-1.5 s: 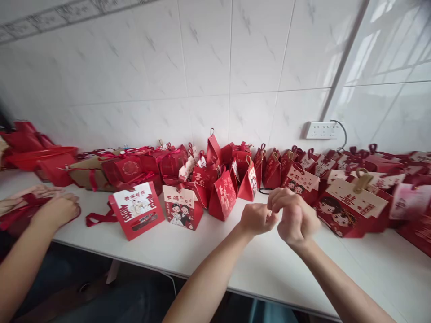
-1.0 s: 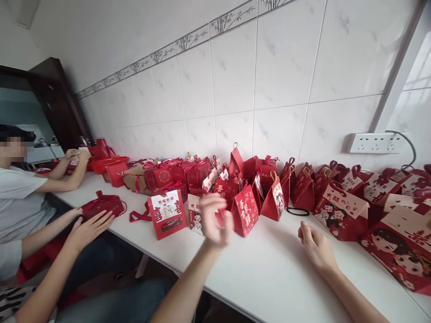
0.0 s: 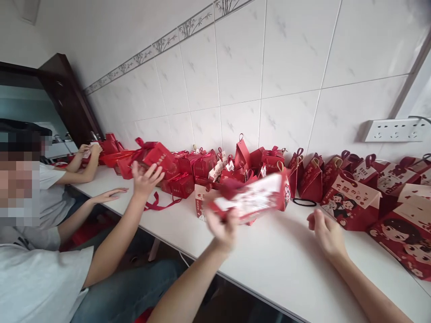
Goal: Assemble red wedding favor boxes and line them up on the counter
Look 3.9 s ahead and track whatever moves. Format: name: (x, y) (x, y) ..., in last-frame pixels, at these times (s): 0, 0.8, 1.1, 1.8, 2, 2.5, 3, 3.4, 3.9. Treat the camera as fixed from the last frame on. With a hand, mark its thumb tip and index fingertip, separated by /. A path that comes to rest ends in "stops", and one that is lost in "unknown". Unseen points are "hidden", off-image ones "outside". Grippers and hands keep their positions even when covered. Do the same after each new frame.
red favor box with white label and oval window: (248, 199) (297, 219) (294, 224) (290, 228) (289, 227) stops
left hand: (231, 205)/(220, 191) (292, 211)/(288, 200) (282, 198)/(275, 193) (289, 203)/(292, 198) (289, 199)/(288, 200) (289, 203)/(292, 199) stops
right hand: (312, 207)/(309, 223) (313, 203)/(318, 191) (302, 204)/(298, 195) (301, 210)/(304, 211) (301, 209)/(303, 211) stops

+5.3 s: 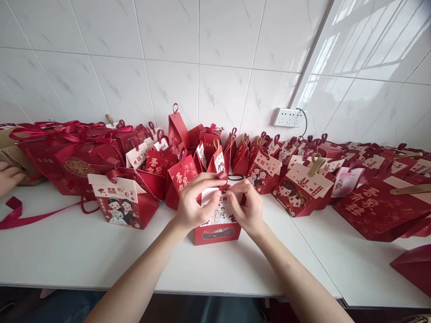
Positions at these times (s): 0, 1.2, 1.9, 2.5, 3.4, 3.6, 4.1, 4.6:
left hand: (219, 190)/(228, 184) (217, 188)/(231, 176) (220, 189)/(230, 176) (219, 188)/(230, 176) (221, 188)/(227, 183) (221, 188)/(227, 179) (221, 187)/(229, 185) (219, 189)/(230, 179)
right hand: (229, 191)/(230, 194) (229, 189)/(230, 193) (229, 191)/(230, 194) (227, 190)/(231, 194) (230, 189)/(230, 184) (230, 190)/(227, 190) stops

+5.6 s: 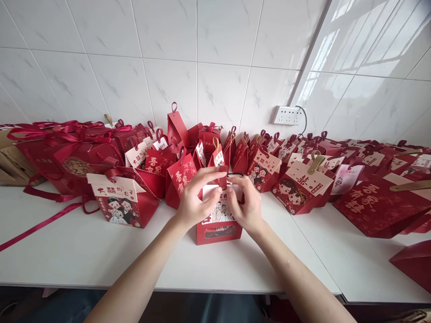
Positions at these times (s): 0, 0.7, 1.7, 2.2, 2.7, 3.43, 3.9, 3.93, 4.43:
red favor box with white label and oval window: (219, 219) (219, 219) (218, 218) (217, 203) (236, 165) (242, 181) (228, 181) (229, 181) (231, 166)
left hand: (220, 187)/(227, 174) (220, 186)/(227, 171) (217, 185)/(224, 171) (203, 175)/(190, 156) (220, 180)/(212, 171) (226, 193)/(213, 169) (206, 173)/(216, 188) (207, 173)/(216, 188) (224, 187)/(215, 173)
right hand: (231, 187)/(228, 183) (231, 187)/(226, 187) (235, 187)/(223, 185) (230, 190)/(227, 184) (253, 168)/(248, 170) (251, 173)/(244, 171) (257, 169)/(247, 178) (257, 169)/(247, 178) (251, 170)/(246, 172)

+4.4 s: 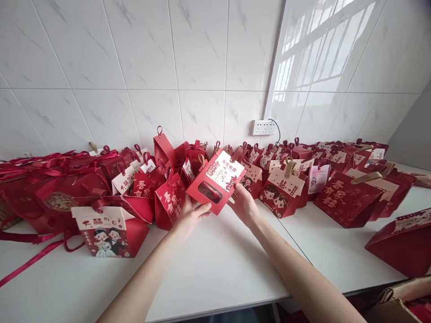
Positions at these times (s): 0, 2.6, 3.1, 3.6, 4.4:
left hand: (212, 203)/(203, 190) (222, 211)/(219, 212) (220, 221)/(222, 219) (218, 223)/(222, 221) (185, 206)/(186, 194)

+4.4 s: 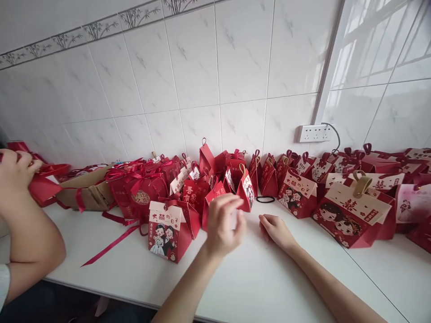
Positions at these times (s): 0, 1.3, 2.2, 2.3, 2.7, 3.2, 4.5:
red favor box with cream flap and cartoon couple: (168, 231) hidden (264, 219) (262, 218) (263, 226) (260, 233) (259, 233)
right hand: (258, 214)/(263, 229) (287, 197)/(276, 205) (267, 211)/(269, 209) (267, 210)/(271, 203) (269, 215)/(264, 219) (263, 223)/(261, 221) (261, 226)/(262, 223)

